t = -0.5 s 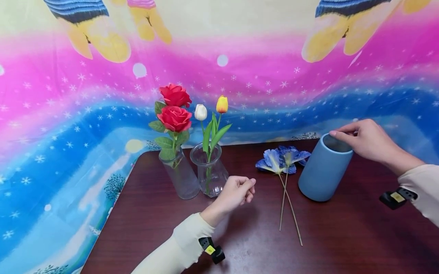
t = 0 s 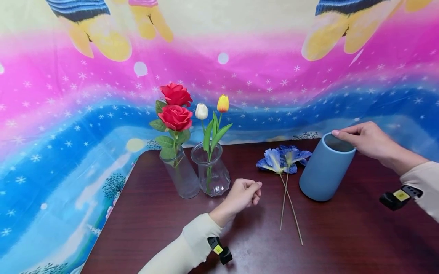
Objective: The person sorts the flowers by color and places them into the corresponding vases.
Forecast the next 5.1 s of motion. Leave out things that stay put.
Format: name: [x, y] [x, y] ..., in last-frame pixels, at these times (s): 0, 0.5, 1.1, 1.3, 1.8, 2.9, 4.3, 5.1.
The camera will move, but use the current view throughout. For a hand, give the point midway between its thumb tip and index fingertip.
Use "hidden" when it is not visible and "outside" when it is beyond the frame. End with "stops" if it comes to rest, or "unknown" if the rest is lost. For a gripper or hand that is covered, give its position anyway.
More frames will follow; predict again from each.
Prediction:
blue artificial iris: [289, 161] [289, 161] [289, 161] [289, 161] [289, 161] [289, 161] [274, 139] [267, 116]
left hand: [262, 191] [270, 191] [279, 187] [280, 188] [285, 190] [288, 195] [291, 183] [291, 166]

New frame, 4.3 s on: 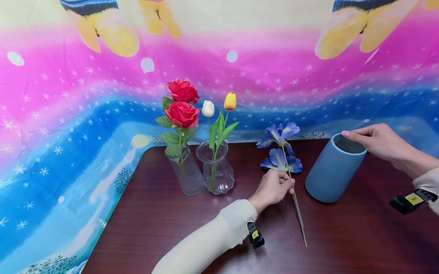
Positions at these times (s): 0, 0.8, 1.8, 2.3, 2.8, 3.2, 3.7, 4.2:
blue artificial iris: [281, 139] [276, 115] [264, 80] [262, 64] [284, 53] [298, 65] [327, 80] [336, 84]
left hand: [297, 184] [298, 166] [301, 135] [306, 115] [324, 106] [333, 114] [346, 131] [347, 143]

